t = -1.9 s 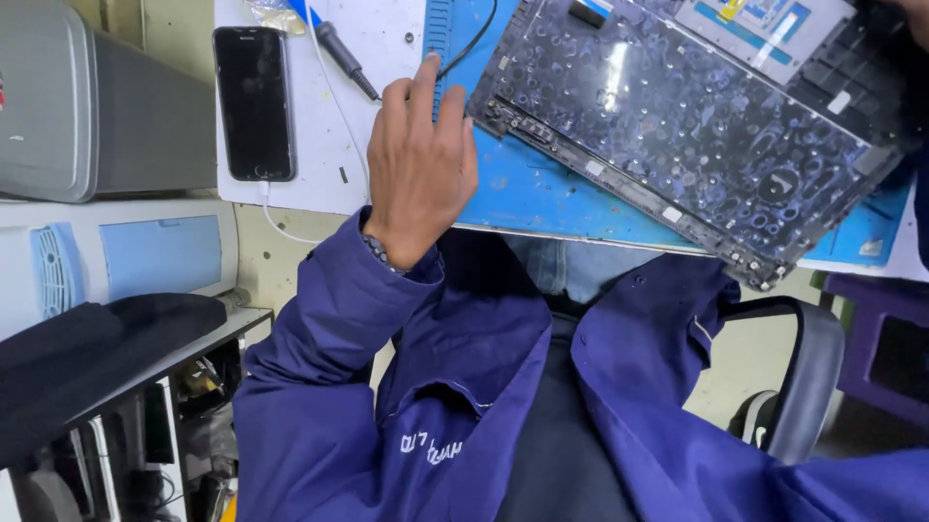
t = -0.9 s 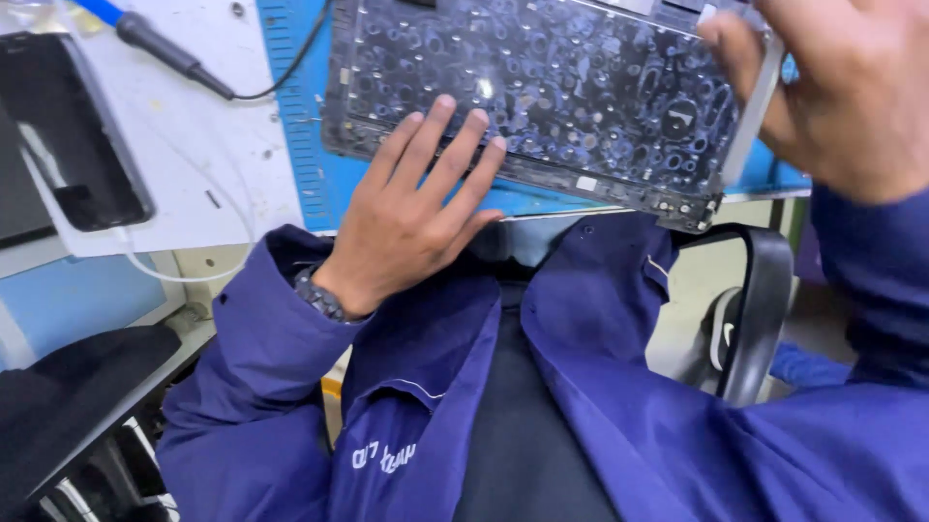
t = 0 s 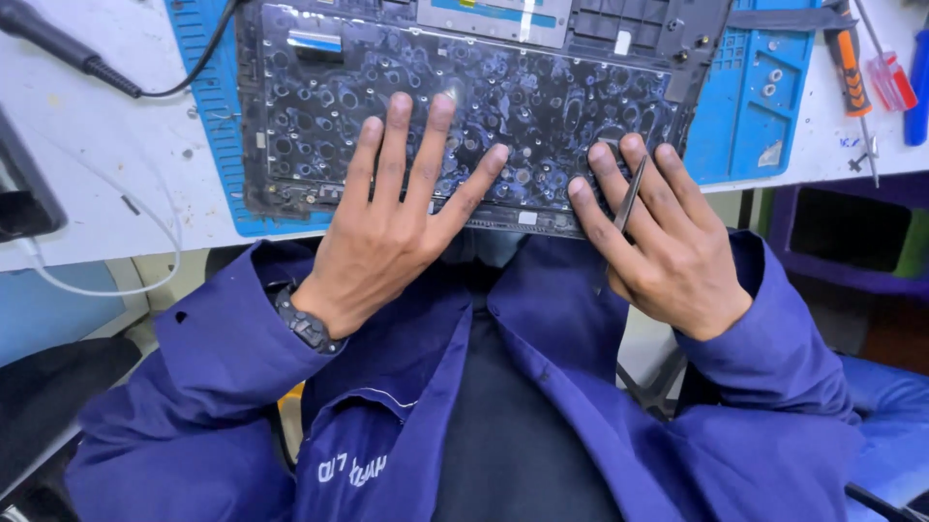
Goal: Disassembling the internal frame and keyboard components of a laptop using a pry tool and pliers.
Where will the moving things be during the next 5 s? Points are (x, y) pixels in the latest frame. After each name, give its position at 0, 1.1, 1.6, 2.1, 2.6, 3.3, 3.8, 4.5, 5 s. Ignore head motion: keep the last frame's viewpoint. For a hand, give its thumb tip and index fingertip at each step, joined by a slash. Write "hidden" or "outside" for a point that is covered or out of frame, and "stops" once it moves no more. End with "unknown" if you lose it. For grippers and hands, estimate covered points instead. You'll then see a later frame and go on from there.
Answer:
black laptop palmrest frame with keyboard: (479, 87) (446, 99) (446, 106) (459, 110) (470, 112) (472, 112) (482, 77) (414, 102) (393, 111)
metal tweezers: (627, 207) (685, 208) (635, 210) (627, 220) (623, 233) (609, 245) (501, 181) (454, 66) outside
left hand: (453, 181)/(509, 149) (445, 200)/(482, 187) (475, 190)/(496, 178) (438, 197)/(439, 184) (402, 205)/(401, 189) (343, 207)/(346, 201) (385, 207)/(422, 115) (391, 174)/(397, 117) (376, 185)/(386, 125)
right hand: (609, 229)/(570, 185) (588, 263)/(608, 191) (582, 196)/(567, 186) (575, 224)/(559, 199) (578, 261)/(562, 210) (559, 278)/(553, 214) (464, 251)/(444, 139) (411, 80)/(403, 70) outside/(344, 10)

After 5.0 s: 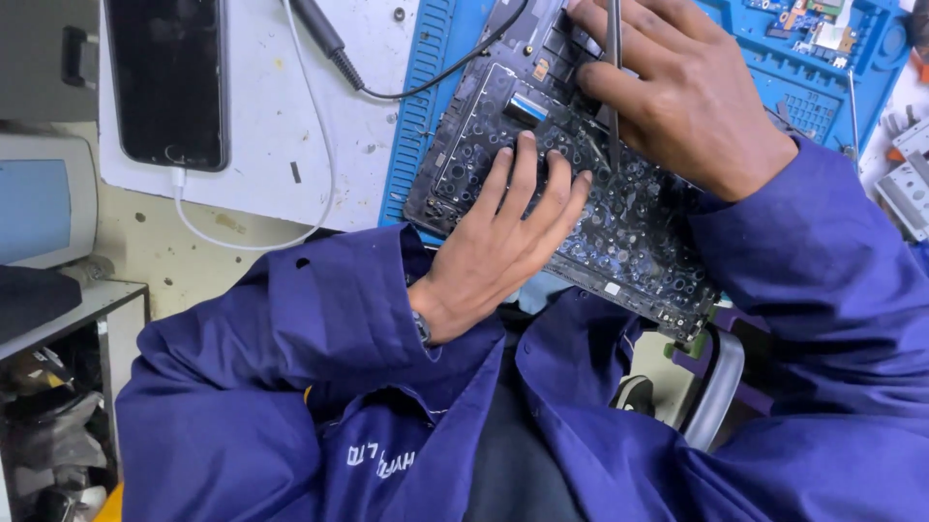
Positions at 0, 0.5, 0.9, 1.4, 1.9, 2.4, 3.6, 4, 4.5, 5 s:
black laptop palmrest frame with keyboard: (602, 167) (608, 171) (623, 161) (646, 165) (644, 167) (642, 165) (612, 184) (620, 181) (651, 182) (644, 174)
metal tweezers: (614, 73) (626, 72) (726, 172) (599, 268) (600, 266) (595, 264) (737, 325) (716, 317) (707, 328) (696, 330)
left hand: (558, 217)/(587, 175) (554, 216)/(586, 176) (544, 216)/(565, 172) (543, 237)/(560, 196) (505, 216)/(513, 179) (523, 244)/(535, 214) (633, 283)/(639, 266) (644, 282)/(657, 261) (551, 209)/(595, 174) (475, 210)/(558, 172)
right hand: (626, 64)/(601, 81) (616, 54)/(605, 73) (659, 183)/(678, 150) (572, 275)/(550, 244) (573, 274)/(550, 241) (563, 261)/(550, 234) (687, 313)/(677, 293) (681, 308)/(667, 284) (684, 333)/(663, 290) (675, 326)/(659, 293)

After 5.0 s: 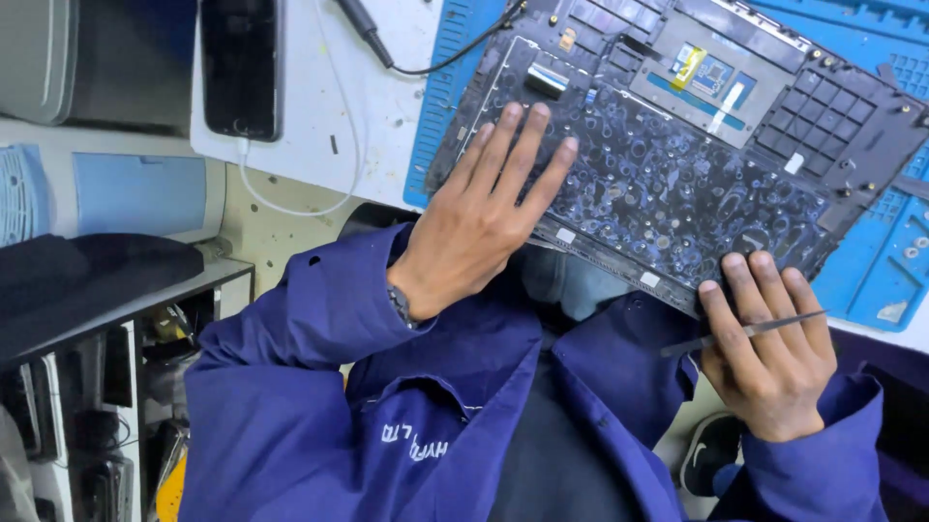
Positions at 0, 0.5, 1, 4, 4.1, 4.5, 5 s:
black laptop palmrest frame with keyboard: (675, 145) (670, 143) (659, 153) (640, 169) (637, 157) (631, 158) (626, 152)
metal tweezers: (743, 332) (742, 328) (734, 343) hidden outside (892, 328) (887, 320)
left hand: (488, 185)/(572, 143) (491, 178)/(514, 135) (459, 165)/(484, 139) (470, 239)/(481, 155) (469, 229)/(460, 163) (473, 237)/(477, 200) (472, 232)/(465, 209)

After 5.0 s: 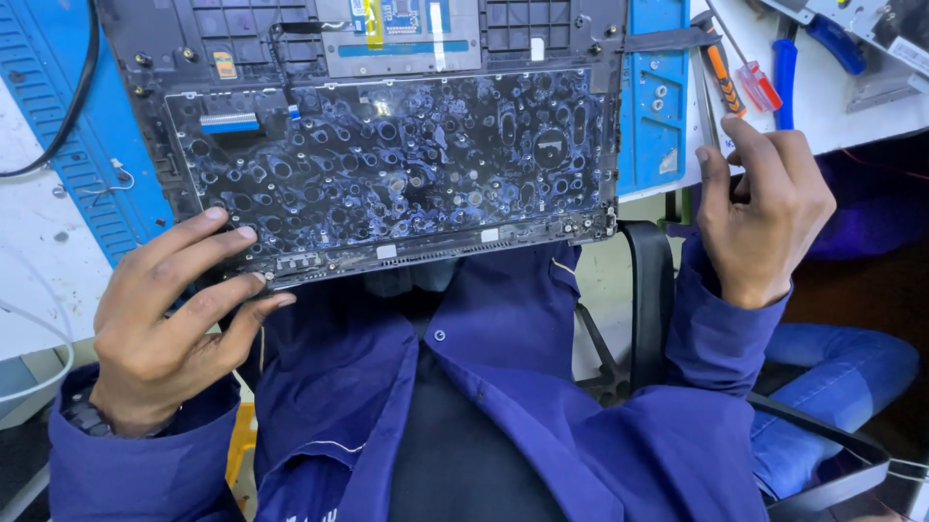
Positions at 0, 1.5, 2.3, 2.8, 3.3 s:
black laptop palmrest frame with keyboard: (377, 116) (360, 111) (355, 141) (374, 157) (372, 141)
metal tweezers: (707, 116) (720, 66) stops
left hand: (288, 297)/(258, 284) (271, 275)/(247, 273) (266, 283)/(241, 280) (331, 316)/(335, 309) (501, 222)/(522, 238)
right hand: (706, 140)/(729, 124) (804, 2)/outside unknown

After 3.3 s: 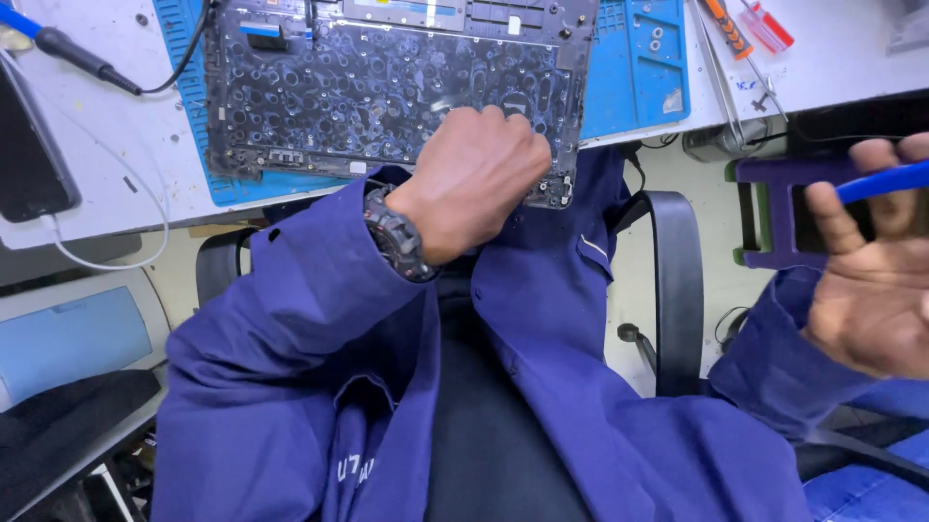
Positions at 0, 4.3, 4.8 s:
black laptop palmrest frame with keyboard: (399, 80) (388, 103) (444, 82)
blue-handled cutting pliers: hidden (615, 261) (600, 225)
left hand: (492, 168)/(506, 182) (505, 154)/(494, 173) (539, 160)/(527, 168)

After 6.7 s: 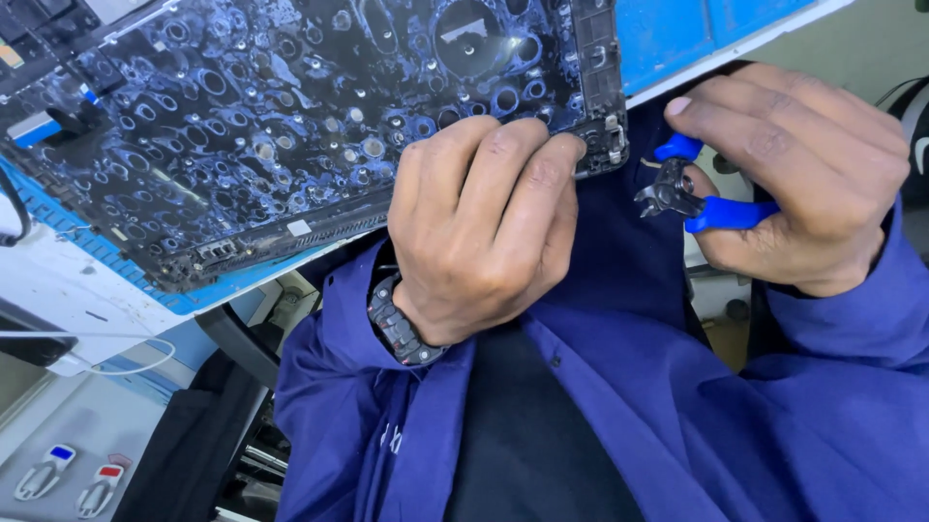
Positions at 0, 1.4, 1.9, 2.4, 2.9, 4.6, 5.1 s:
black laptop palmrest frame with keyboard: (319, 101) (258, 145) (259, 131) (262, 130) (257, 129) (181, 109) (184, 119)
blue-handled cutting pliers: (690, 186) (648, 146) (639, 108) (629, 65) (645, 41) hidden outside
left hand: (550, 145)/(570, 146) (450, 156)/(467, 165) (418, 162)/(459, 146) (417, 164)/(450, 143) (410, 151)/(443, 142) (451, 161)/(461, 169) (450, 161)/(457, 172)
right hand: (683, 197)/(674, 114) (684, 152)/(698, 53) unknown

